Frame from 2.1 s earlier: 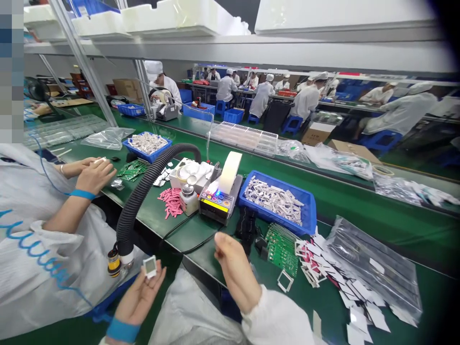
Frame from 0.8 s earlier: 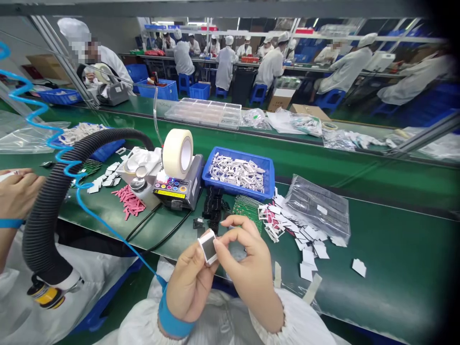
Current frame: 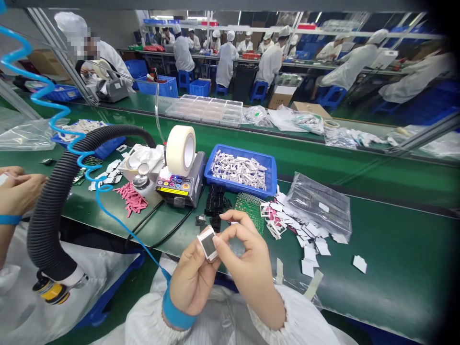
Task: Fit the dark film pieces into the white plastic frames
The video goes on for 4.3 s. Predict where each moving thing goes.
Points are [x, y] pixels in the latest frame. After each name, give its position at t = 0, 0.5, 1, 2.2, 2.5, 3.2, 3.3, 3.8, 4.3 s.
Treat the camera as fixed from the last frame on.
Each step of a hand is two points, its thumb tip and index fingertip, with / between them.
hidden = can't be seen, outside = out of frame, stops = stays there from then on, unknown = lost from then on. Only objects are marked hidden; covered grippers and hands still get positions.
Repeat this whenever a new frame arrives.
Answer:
white plastic frame with dark film fitted: [208, 244] [188, 230] [223, 272] [228, 252] hidden hidden hidden hidden hidden
green circuit board: hidden hidden hidden [279, 222] [290, 227] hidden [302, 152] [286, 160] [321, 168]
left hand: [204, 241]/[205, 226] [192, 234]/[196, 226] [218, 262]/[225, 249] [224, 250]/[227, 237] [238, 258]/[238, 243] [225, 226]/[221, 207] [207, 216]/[212, 207] [201, 231]/[204, 232] [233, 240]/[237, 243]
right hand: [219, 237]/[220, 247] [189, 274]/[187, 237] [232, 281]/[224, 282] [272, 233]/[271, 229] [253, 264]/[244, 250] [258, 220]/[252, 214] [286, 182]/[287, 176] [282, 161]/[285, 159] [267, 207]/[264, 207]

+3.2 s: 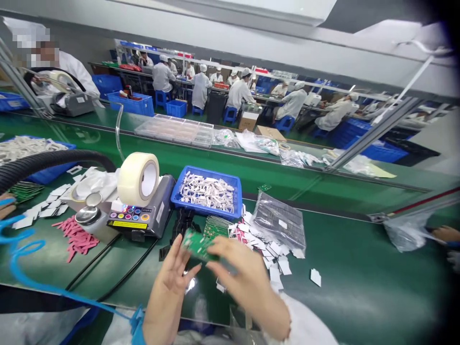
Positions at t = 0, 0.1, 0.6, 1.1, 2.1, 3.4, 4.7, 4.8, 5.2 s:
green circuit board: hidden [240, 190] [245, 184] [263, 199] stops
white plastic frame: hidden hidden hidden [233, 235] [160, 322] outside outside outside [158, 313]
dark film piece: hidden hidden hidden hidden hidden hidden [193, 315] [188, 308] [174, 289]
left hand: [179, 266]/[180, 239] [162, 254]/[172, 239] [157, 272]/[162, 271] [191, 279]/[196, 280] [164, 314]/[164, 296] outside outside outside/[187, 327] [151, 301]/[172, 289]
right hand: [213, 254]/[209, 247] [244, 206]/[245, 200] [245, 181]/[248, 180] [232, 230]/[230, 229] [201, 259]/[200, 246] outside [203, 300]/[200, 314] [204, 307]/[203, 325] [199, 293]/[195, 286]

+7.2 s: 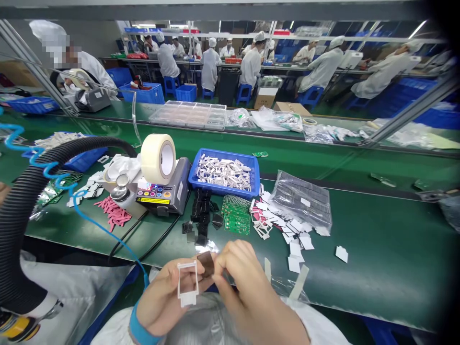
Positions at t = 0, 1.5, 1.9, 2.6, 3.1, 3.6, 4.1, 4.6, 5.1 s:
white plastic frame: [188, 282] [194, 248] [198, 246] [214, 268] [225, 283] [200, 289] [185, 274] [210, 302] [210, 297]
dark film piece: [206, 265] [204, 253] [198, 246] [214, 267] [224, 282] [199, 287] [185, 272] [210, 300] [210, 284]
white backing plate: hidden hidden [292, 268] [302, 266] [263, 265] [203, 264] [195, 255] [222, 269] [215, 300]
left hand: [179, 263]/[201, 269] [198, 253]/[192, 242] [204, 252]/[193, 249] [207, 258]/[220, 253] [218, 277]/[235, 268] [189, 290]/[209, 280] [176, 269]/[198, 264] [200, 300]/[223, 297] [206, 275]/[227, 293]
right hand: [224, 270]/[225, 287] [210, 258]/[217, 254] [199, 253]/[210, 251] [295, 252]/[306, 267] [260, 252]/[251, 248] [212, 257]/[200, 250] [222, 269]/[223, 279] [228, 257]/[221, 263] [235, 309]/[221, 302]

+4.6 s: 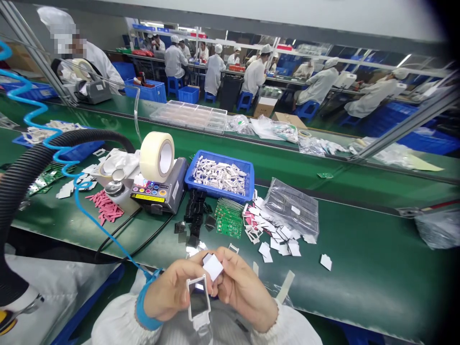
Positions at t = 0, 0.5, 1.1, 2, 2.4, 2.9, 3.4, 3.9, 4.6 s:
white plastic frame: [198, 299] [198, 295] [205, 295] [204, 280] [204, 277] [203, 274] [194, 272] [196, 290] [131, 278]
dark film piece: [198, 297] [199, 282] hidden hidden hidden hidden hidden hidden hidden
white backing plate: [213, 266] [204, 294] [212, 295] [206, 280] [207, 276] [204, 274] [193, 273] [191, 294] hidden
pink rubber strip: hidden hidden hidden hidden [255, 220] [208, 259] [193, 257] [206, 279] hidden
left hand: [189, 296]/[211, 295] [196, 273]/[215, 292] [199, 283]/[218, 286] [197, 269]/[216, 269] [198, 268]/[217, 264] [199, 265]/[212, 264] [192, 262]/[204, 269] [191, 267]/[214, 259] [125, 289]/[133, 272]
right hand: [218, 257]/[211, 263] [222, 305]/[209, 299] [256, 225]/[246, 225] [245, 219]/[248, 220] [257, 220]/[254, 221] [218, 258]/[217, 266] [203, 254]/[197, 262] [204, 302]/[198, 274] [143, 269]/[149, 252]

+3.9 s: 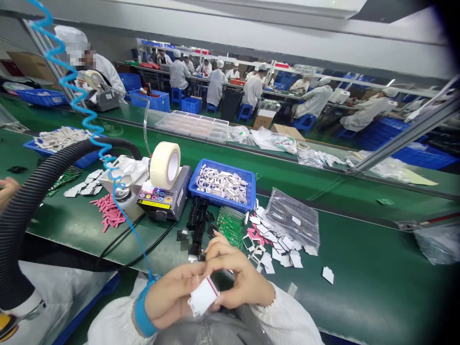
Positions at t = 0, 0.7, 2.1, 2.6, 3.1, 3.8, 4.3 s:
white plastic frame: [203, 297] [134, 285] [197, 273] [201, 270] [196, 263] [198, 268] [195, 263]
dark film piece: hidden hidden [197, 273] [201, 270] [196, 263] [198, 268] [195, 263]
left hand: [198, 274]/[220, 267] [128, 297]/[136, 280] [196, 277]/[204, 261] [196, 271]/[203, 251] [191, 261]/[197, 249] [194, 267]/[202, 250] [191, 262]/[199, 247]
right hand: [212, 309]/[205, 282] [149, 275]/[155, 258] [200, 288]/[203, 303] [211, 259]/[213, 272] [195, 267]/[200, 236] [208, 255]/[208, 264] [204, 257]/[203, 268]

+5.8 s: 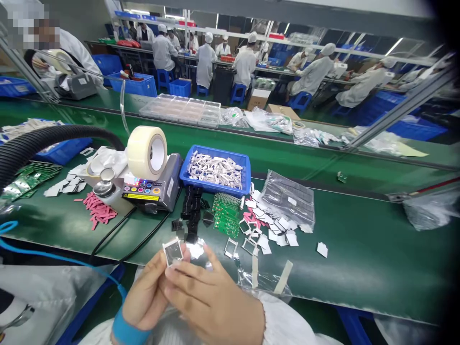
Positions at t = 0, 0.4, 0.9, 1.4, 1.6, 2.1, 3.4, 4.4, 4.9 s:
white plastic frame: [172, 253] [201, 282] [190, 265] [195, 255] [197, 254] hidden hidden hidden hidden
white backing plate: hidden hidden [190, 265] [194, 255] [196, 253] hidden hidden hidden hidden
pink rubber strip: hidden hidden [195, 277] [202, 261] [204, 259] hidden hidden hidden hidden
green circuit board: hidden hidden hidden [229, 221] [229, 223] [179, 253] [255, 161] [280, 169] [280, 169]
white plastic frame: hidden hidden hidden hidden hidden hidden hidden [204, 268] [172, 287]
left hand: [172, 252]/[178, 246] [197, 277]/[207, 277] [186, 258]/[194, 249] [190, 256]/[193, 240] [194, 255]/[198, 238] [191, 263]/[194, 241] [163, 246]/[171, 246] [208, 273]/[211, 256] [169, 278]/[175, 268]
right hand: [182, 320]/[166, 291] [199, 289]/[188, 272] [205, 262]/[206, 239] [233, 232]/[234, 231] [234, 229]/[232, 225] [199, 267]/[188, 244] [252, 161]/[255, 159] [210, 286]/[208, 290] [206, 221]/[208, 214]

